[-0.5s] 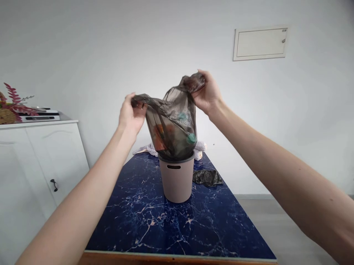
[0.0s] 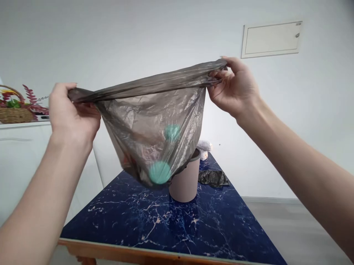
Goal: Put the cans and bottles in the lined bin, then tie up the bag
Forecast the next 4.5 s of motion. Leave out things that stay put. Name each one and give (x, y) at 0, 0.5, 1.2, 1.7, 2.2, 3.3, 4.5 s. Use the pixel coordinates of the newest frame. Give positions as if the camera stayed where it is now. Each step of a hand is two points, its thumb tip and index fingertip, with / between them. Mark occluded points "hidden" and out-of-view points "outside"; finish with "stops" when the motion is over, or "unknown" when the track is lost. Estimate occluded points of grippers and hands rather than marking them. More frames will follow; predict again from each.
translucent black trash bag filled with cans and bottles: (155, 129) (134, 187) (143, 215) (151, 226) (153, 228) (162, 234) (151, 236)
right hand: (213, 58)/(223, 62) (187, 137)/(188, 140) (198, 166)/(204, 183) (167, 194)/(171, 202) (164, 208)/(161, 193) (168, 228)/(171, 211) (151, 187)/(150, 185)

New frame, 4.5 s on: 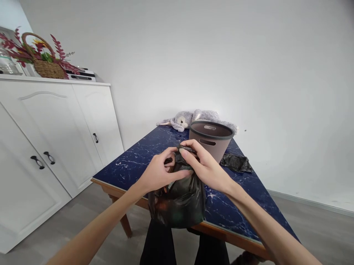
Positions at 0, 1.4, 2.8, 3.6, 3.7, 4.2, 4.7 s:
translucent black trash bag filled with cans and bottles: (177, 195) (177, 190) (175, 202) (159, 210) (160, 212) (173, 199) (178, 199)
left hand: (189, 171)/(183, 156) (172, 143)/(174, 147) (174, 176)/(174, 175) (178, 173)/(185, 163) (178, 176)/(184, 159) (172, 176)/(161, 146) (180, 179)/(178, 167)
right hand: (181, 151)/(178, 149) (181, 151)/(183, 159) (187, 149)/(186, 151) unknown

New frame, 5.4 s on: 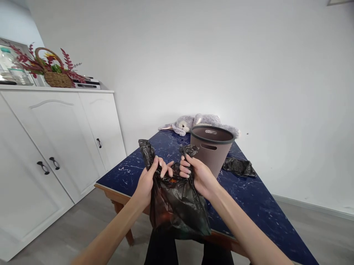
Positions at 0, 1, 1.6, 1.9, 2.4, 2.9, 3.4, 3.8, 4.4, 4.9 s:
translucent black trash bag filled with cans and bottles: (178, 203) (177, 211) (180, 216) (180, 213) (181, 208) (181, 207) (178, 206) (179, 203) (179, 201) (178, 209)
left hand: (161, 156)/(161, 171) (171, 163)/(170, 174) (172, 177)/(175, 177) (171, 181)/(176, 174) (171, 174)/(163, 170) (168, 162)/(172, 171) (178, 160)/(178, 155) (165, 160)/(167, 158) (163, 166)/(159, 164) (144, 163)/(150, 165)
right hand: (184, 153)/(185, 160) (177, 160)/(177, 168) (158, 180)/(171, 192) (174, 162)/(177, 177) (185, 180)/(178, 187) (185, 168)/(175, 156) (186, 170)/(174, 154) (198, 188)/(181, 178) (192, 188)/(186, 172) (190, 185)/(184, 187)

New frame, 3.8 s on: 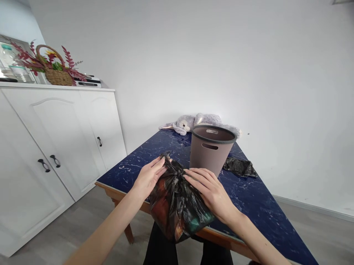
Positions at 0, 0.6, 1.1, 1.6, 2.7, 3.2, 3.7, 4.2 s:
translucent black trash bag filled with cans and bottles: (179, 202) (180, 201) (179, 208) (264, 216) (249, 184) stops
left hand: (166, 160)/(168, 157) (164, 165)/(159, 163) (144, 162)/(150, 164) (146, 170)/(148, 175) (153, 174)/(154, 179) (155, 175)/(154, 179) (157, 180)/(156, 182) (154, 180)/(153, 185)
right hand: (199, 187)/(182, 178) (193, 188)/(186, 172) (190, 185)/(184, 186) (265, 184)/(256, 179) (255, 218)/(246, 203) (225, 210)/(220, 210) (223, 210)/(218, 210) (235, 167)/(236, 149)

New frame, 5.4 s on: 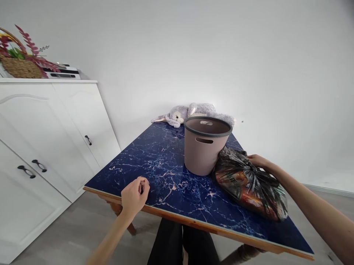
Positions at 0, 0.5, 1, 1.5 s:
empty black trash bag: hidden (247, 143) (279, 141) (260, 204)
left hand: (147, 181)/(147, 186) (146, 181)/(146, 185) (146, 180)/(147, 183) (215, 241)/(208, 207)
right hand: (239, 158)/(244, 163) (259, 138)/(257, 137) (324, 132)/(308, 125) (296, 149)/(267, 142)

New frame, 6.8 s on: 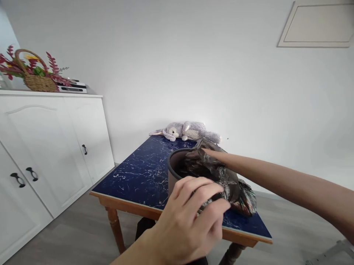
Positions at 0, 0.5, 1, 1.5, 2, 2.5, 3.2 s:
mauve plastic bin with dark rim: (178, 174) (178, 174) (178, 174) (178, 174) (178, 174) (178, 174) (191, 185)
empty black trash bag: (210, 168) (221, 183) (202, 168) (197, 166) (199, 167) (194, 176) (187, 166)
left hand: (214, 209)/(230, 203) (227, 171)/(237, 174) (167, 148)/(170, 156) (152, 153)/(156, 155) (162, 156)/(164, 151) (172, 208)/(172, 206) (151, 173)/(151, 182)

